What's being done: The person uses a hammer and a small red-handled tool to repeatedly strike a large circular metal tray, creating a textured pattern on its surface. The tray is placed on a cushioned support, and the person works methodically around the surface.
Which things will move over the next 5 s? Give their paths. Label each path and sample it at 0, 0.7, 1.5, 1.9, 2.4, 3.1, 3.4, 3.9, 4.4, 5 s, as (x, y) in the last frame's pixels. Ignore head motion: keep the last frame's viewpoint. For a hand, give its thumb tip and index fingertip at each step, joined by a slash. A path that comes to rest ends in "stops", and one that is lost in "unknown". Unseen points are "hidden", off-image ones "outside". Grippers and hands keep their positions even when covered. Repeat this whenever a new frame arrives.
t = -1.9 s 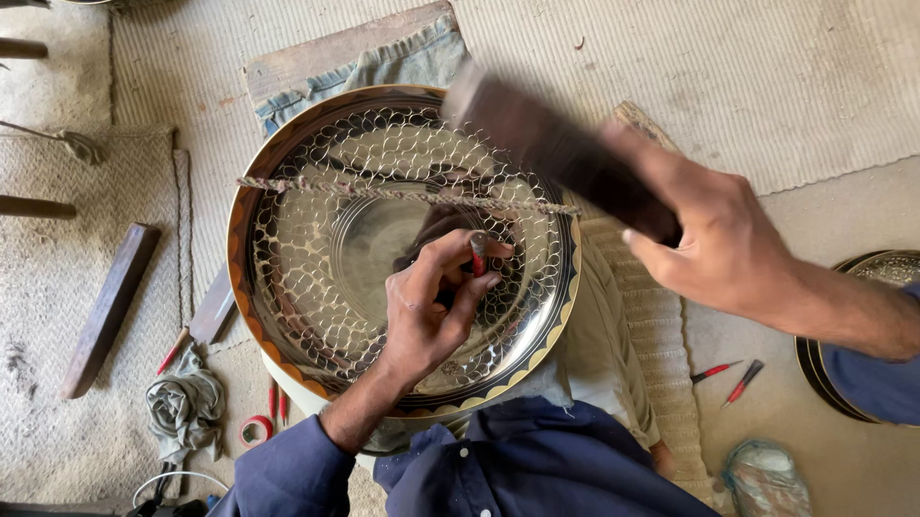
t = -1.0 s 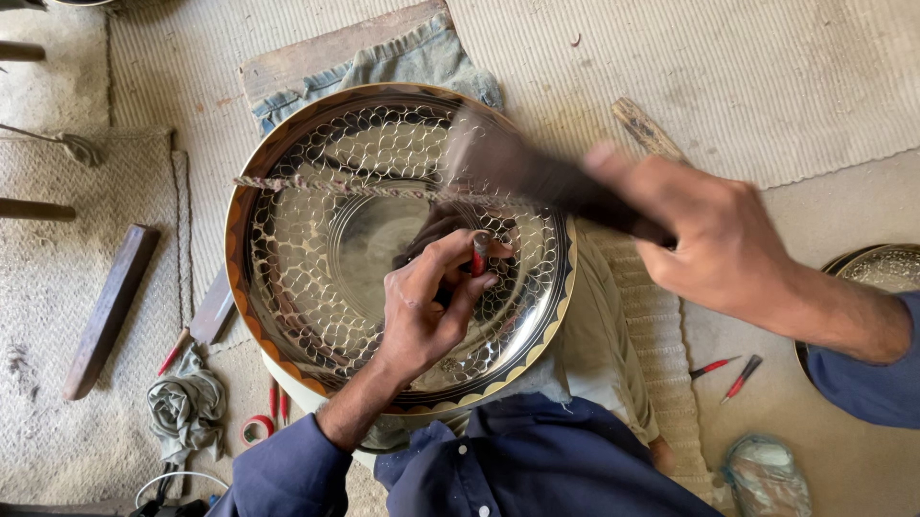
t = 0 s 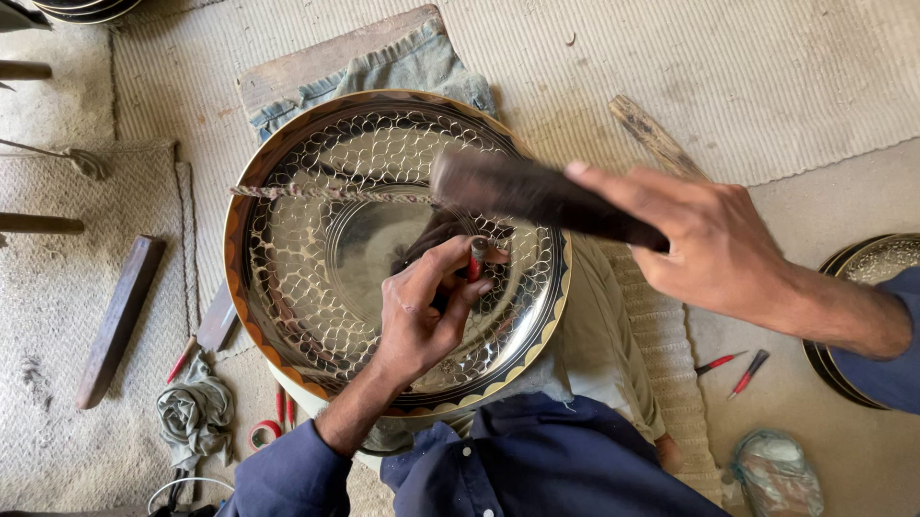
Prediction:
dark wooden mallet stick: (563, 201) (562, 186) (567, 194) (569, 229) (646, 262) (623, 240) (621, 213) stops
small red-handled chisel: (476, 263) (475, 269) (476, 270) (481, 274) (500, 308) (508, 306) (509, 305) (506, 299) (511, 301) (518, 304)
left hand: (485, 283)/(474, 240) (482, 289)/(472, 252) (487, 288)/(478, 249) (483, 293)/(477, 258) (510, 330)/(498, 278) (512, 330)/(507, 279) (511, 330)/(505, 279) (514, 323)/(499, 269) (521, 325)/(511, 273) (522, 328)/(516, 276)
right hand: (622, 222)/(590, 168) (609, 225)/(581, 177) (618, 238)/(594, 169) (625, 258)/(586, 196) (583, 318)/(609, 292) (655, 305)/(642, 222) (654, 302)/(636, 201) (632, 289)/(650, 201) (654, 269)/(668, 190) (649, 280)/(632, 201)

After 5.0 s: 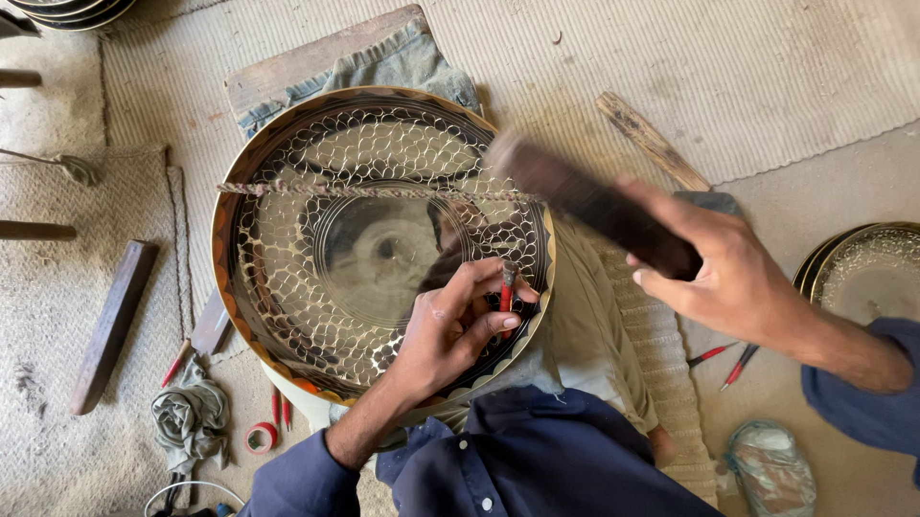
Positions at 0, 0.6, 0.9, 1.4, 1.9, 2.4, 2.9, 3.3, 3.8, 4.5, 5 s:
dark wooden mallet stick: (601, 208) (601, 258) (597, 214) (598, 179) (585, 228) (608, 240) (583, 226) (585, 211) (599, 248) (605, 243) (588, 213)
right hand: (635, 268)/(615, 191) (643, 263)/(597, 213) (656, 254)/(630, 180) (647, 261)/(606, 176) (638, 258)/(596, 175) (649, 257)/(588, 189) (641, 259)/(586, 191) (635, 255)/(592, 172) (632, 250)/(584, 198) (638, 254)/(594, 180) (638, 253)/(600, 166)

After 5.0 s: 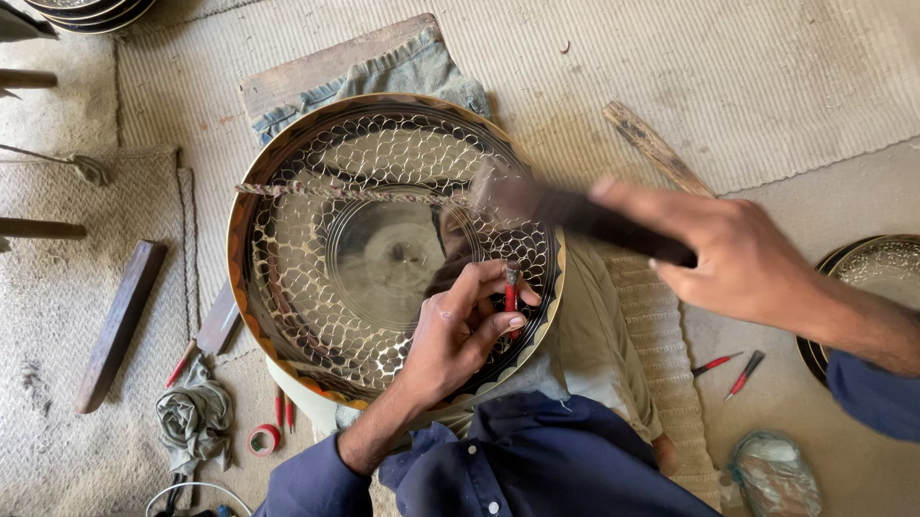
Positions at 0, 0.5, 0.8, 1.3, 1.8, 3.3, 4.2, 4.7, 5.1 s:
dark wooden mallet stick: (597, 220) (596, 253) (692, 144) (602, 188) (592, 229) (666, 278) (693, 128) (567, 181) (600, 228)
small red-handled chisel: (512, 296) (512, 295) (509, 296) (508, 297) (507, 298) (504, 275) stops
left hand: (515, 320)/(505, 271) (516, 322)/(506, 280) (515, 318)/(503, 273) (514, 317)/(504, 271) (513, 318)/(503, 275) (516, 303)/(502, 247) (509, 296)/(489, 250) (511, 295)/(493, 249) (511, 296)/(493, 262)
right hand: (646, 260)/(610, 173) (649, 262)/(594, 211) (651, 250)/(664, 149) (643, 265)/(618, 177) (639, 272)/(610, 189) (611, 342)/(637, 311) (628, 234)/(665, 117) (619, 229)/(577, 159) (633, 228)/(569, 188)

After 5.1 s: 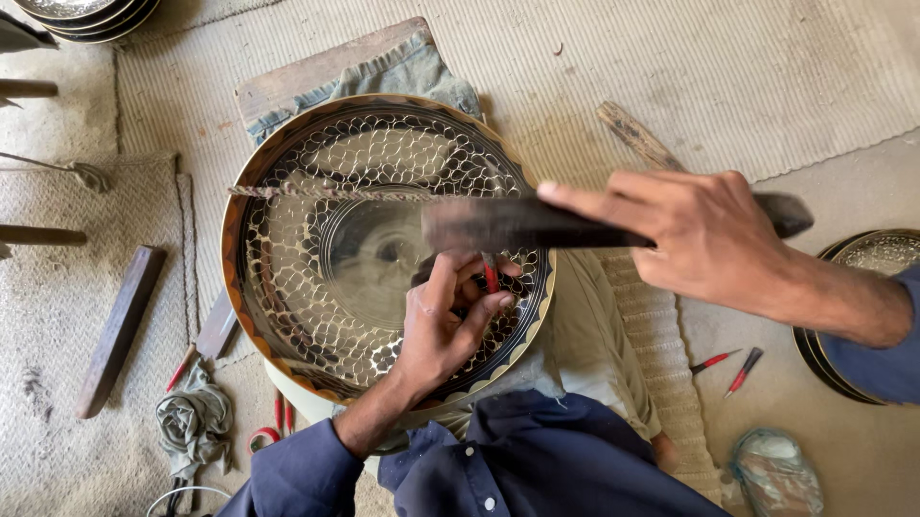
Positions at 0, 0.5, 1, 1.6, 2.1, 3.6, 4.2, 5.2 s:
dark wooden mallet stick: (589, 223) (575, 194) (582, 227) (597, 188) (575, 231) (609, 239) (592, 251) (732, 167)
left hand: (503, 292)/(484, 258) (500, 293)/(482, 249) (503, 293)/(489, 245) (503, 292)/(492, 245) (506, 295)/(494, 248) (502, 305)/(502, 256) stops
right hand: (623, 223)/(558, 183) (628, 237)/(588, 174) (640, 254)/(613, 172) (641, 251)/(617, 168) (636, 250)/(607, 175) (661, 262)/(655, 206) (635, 276)/(616, 221) (650, 263)/(713, 156)

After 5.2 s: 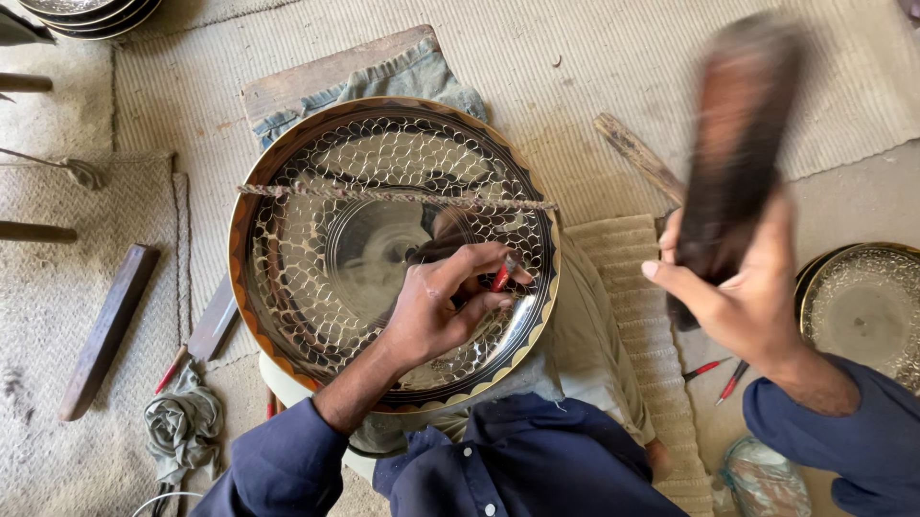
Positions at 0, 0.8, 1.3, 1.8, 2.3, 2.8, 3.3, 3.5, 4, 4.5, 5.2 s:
dark wooden mallet stick: (729, 172) (582, 233) (592, 232) (637, 283) (737, 190) (759, 95) (564, 203) (573, 168) (598, 220) (581, 169) (600, 152)
small red-handled chisel: (503, 274) (503, 274) (503, 269) (503, 261) (486, 251) (490, 252) (491, 250) (494, 251) stops
left hand: (504, 299)/(507, 251) (506, 299)/(500, 250) (504, 292)/(503, 244) (506, 285)/(506, 237) (505, 273)/(480, 231) (503, 271)/(488, 228) (503, 270)/(487, 225) (504, 270)/(488, 226) (505, 274)/(494, 234) (506, 276)/(495, 235) (509, 275)/(502, 234)
right hand: (650, 264)/(711, 162) (624, 260)/(623, 181) (644, 265)/(619, 194) (579, 310)/(604, 281) (660, 268)/(706, 227) (665, 206)/(799, 73) (616, 214)/(596, 140) (629, 214)/(608, 139) (634, 224)/(591, 173) (617, 229)/(610, 155) (631, 238)/(611, 156)

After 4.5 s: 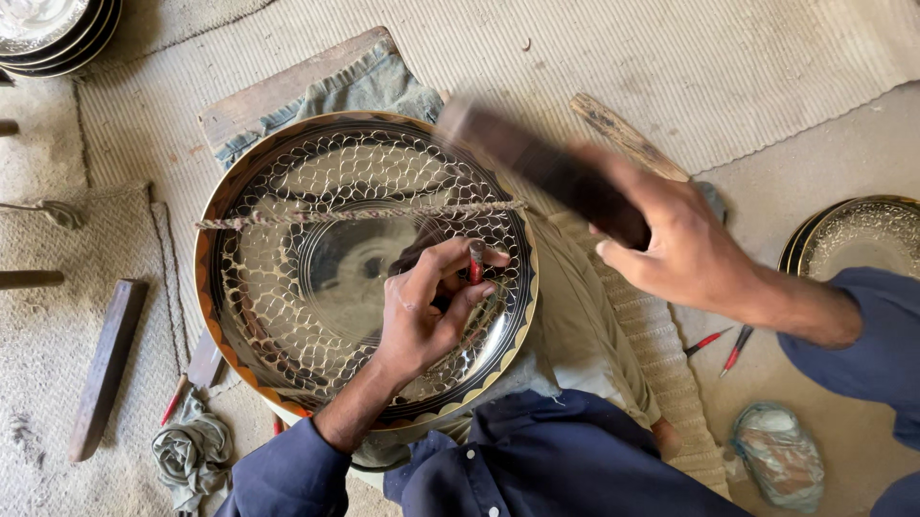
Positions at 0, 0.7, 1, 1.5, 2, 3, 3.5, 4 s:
dark wooden mallet stick: (549, 172) (566, 153) (585, 231) (567, 191) (604, 145) (576, 232) (558, 233) (548, 187)
right hand: (594, 228)/(574, 157) (610, 236)/(576, 158) (617, 231)/(575, 184) (614, 232)/(589, 174) (612, 251)/(584, 176) (612, 241)/(597, 169) (618, 245)/(574, 196) (593, 237)/(577, 165)

